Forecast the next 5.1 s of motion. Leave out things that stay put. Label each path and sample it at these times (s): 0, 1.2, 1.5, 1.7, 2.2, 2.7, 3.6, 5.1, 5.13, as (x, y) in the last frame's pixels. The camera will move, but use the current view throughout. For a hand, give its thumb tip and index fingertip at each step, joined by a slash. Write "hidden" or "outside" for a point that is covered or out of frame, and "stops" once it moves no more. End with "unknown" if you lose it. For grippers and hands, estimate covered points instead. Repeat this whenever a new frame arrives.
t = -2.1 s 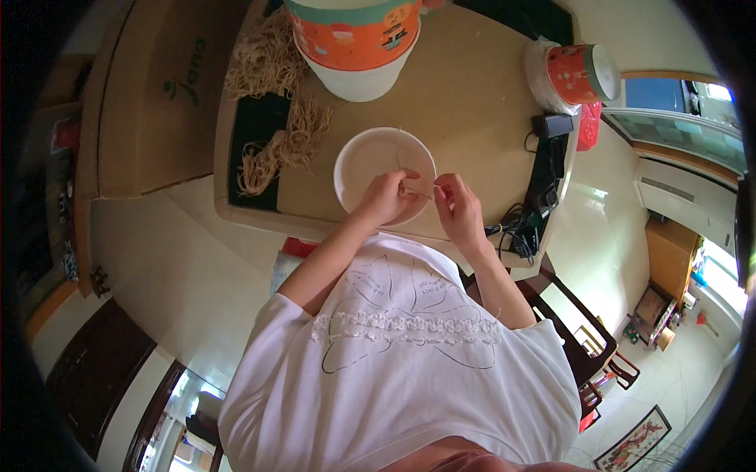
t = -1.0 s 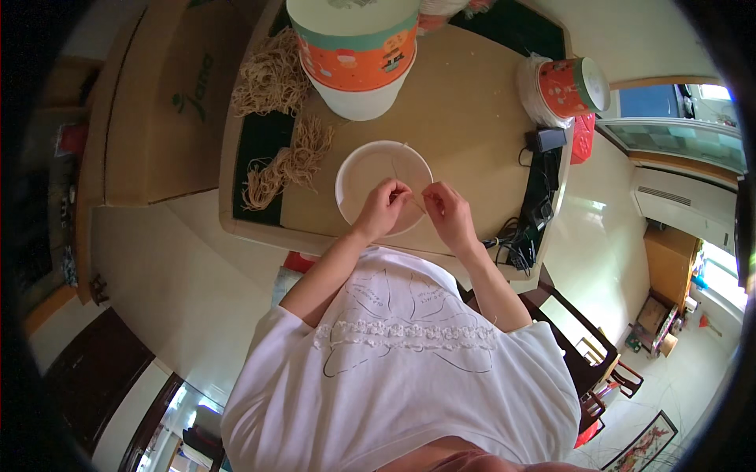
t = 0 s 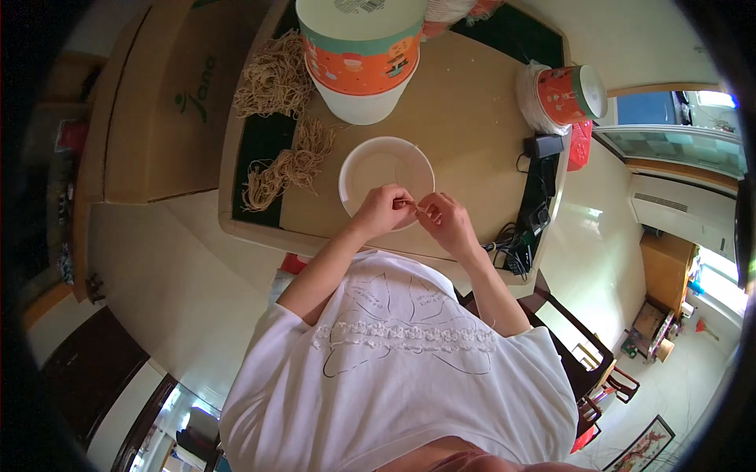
orange paper bucket with white interior: (386, 182) (439, 186) (435, 154) (442, 159) (443, 160) (443, 160) (409, 184) (404, 211) (404, 211)
piece of tan twine: (415, 206) (372, 182) (378, 204) (392, 212) (427, 216) (441, 229) (459, 184) (409, 193) (409, 193)
left hand: (412, 208)/(409, 204) (338, 184)/(336, 181) (342, 229)/(339, 225) (372, 244)/(369, 238) (422, 223)/(425, 223) (432, 226)/(438, 222) (413, 195)/(414, 187) (408, 212)/(403, 207) (407, 214)/(402, 209)
right hand: (423, 212)/(425, 208) (479, 179)/(477, 166) (472, 135)/(468, 127) (463, 123)/(459, 116) (429, 261)/(421, 258) (442, 260)/(437, 248) (490, 214)/(485, 206) (423, 199)/(422, 194) (423, 200)/(422, 195)

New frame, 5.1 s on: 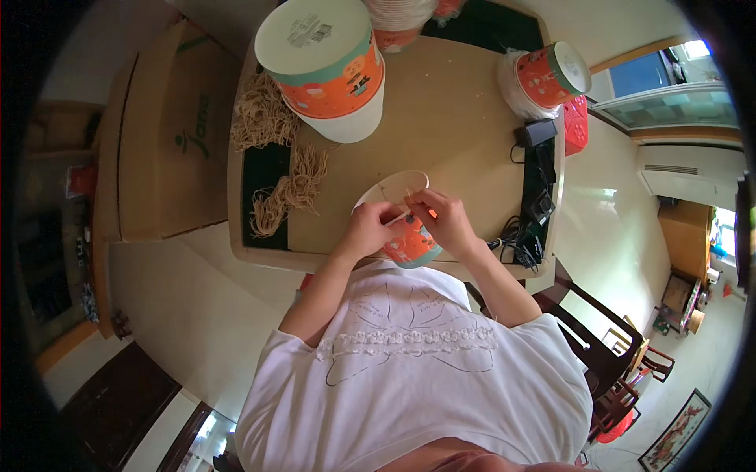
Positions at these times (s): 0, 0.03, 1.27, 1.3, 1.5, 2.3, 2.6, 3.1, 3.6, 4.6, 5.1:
orange paper bucket with white interior: (399, 219) (399, 220) (399, 221) (399, 221) (399, 222) (401, 223) (402, 224) (388, 219) (379, 215) stops
piece of tan twine: (399, 202) (399, 202) (396, 204) (396, 204) (400, 208) (399, 208) (399, 209) (408, 212) (414, 237) (396, 255) (412, 246)
left hand: (404, 220)/(398, 216) (403, 222)/(398, 218) (406, 227)/(405, 218) (405, 228)/(405, 220) (402, 232)/(398, 227) (401, 229)/(410, 224) (400, 234)/(406, 231) (416, 147)/(418, 130) (404, 240)/(408, 234) (423, 246)/(425, 238) (417, 248)/(417, 246)
right hand: (413, 205)/(412, 201) (413, 206)/(413, 202) (415, 209)/(415, 205) (415, 209)/(416, 205) (414, 214)/(413, 209) (419, 213)/(416, 208) (418, 213)/(416, 210) (417, 235)/(415, 231) (428, 236)/(426, 231) (432, 247)/(430, 243) (426, 250)/(425, 245)

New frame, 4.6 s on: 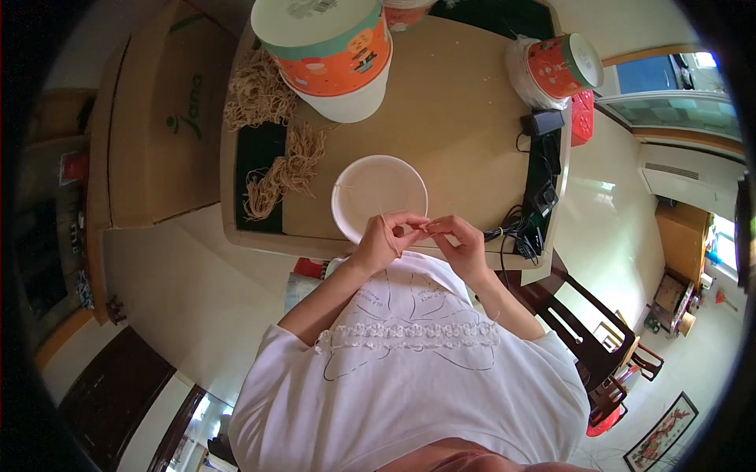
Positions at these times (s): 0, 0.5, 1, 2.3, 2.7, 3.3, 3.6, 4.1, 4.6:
piece of tan twine: (396, 242) (412, 233) (411, 233) (402, 208) (410, 215) (410, 205) (404, 191) (415, 203) (413, 204)
left hand: (424, 234)/(426, 225) (417, 236)/(417, 233) (417, 228)/(410, 235) (412, 224)/(416, 218) (408, 217)/(408, 213) (404, 226)/(409, 220) (418, 213)/(408, 197) (416, 221)/(412, 220) (415, 217)/(413, 214)
right hand: (433, 235)/(432, 231) (427, 238)/(425, 233) (425, 237)/(424, 235) (425, 224)/(424, 224) (431, 223)/(431, 217) (419, 204)/(419, 199) stops

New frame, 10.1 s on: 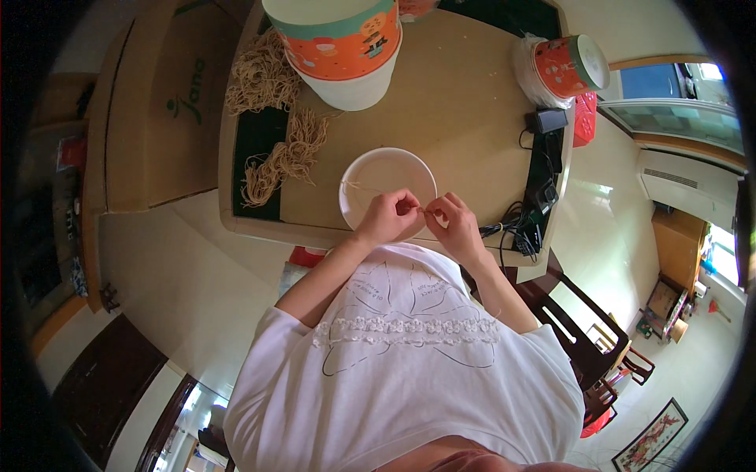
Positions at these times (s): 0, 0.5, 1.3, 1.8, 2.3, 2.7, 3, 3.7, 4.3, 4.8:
left hand: (417, 209)/(416, 208) (416, 209)/(414, 210) (417, 209)/(416, 211) (416, 211)/(416, 209) (415, 211)/(412, 209) (416, 212)/(417, 209) (417, 210)/(420, 209) (409, 200)/(407, 203) (403, 195)/(402, 194) (396, 195)/(395, 187)

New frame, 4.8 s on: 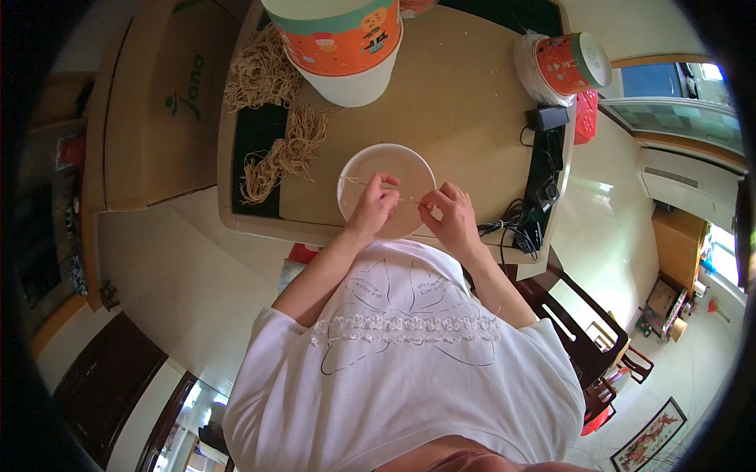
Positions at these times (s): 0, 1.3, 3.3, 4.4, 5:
left hand: (396, 192)/(395, 184) (402, 199)/(404, 183) (412, 208)/(410, 206) (415, 202)/(410, 198) (410, 206)/(407, 204)

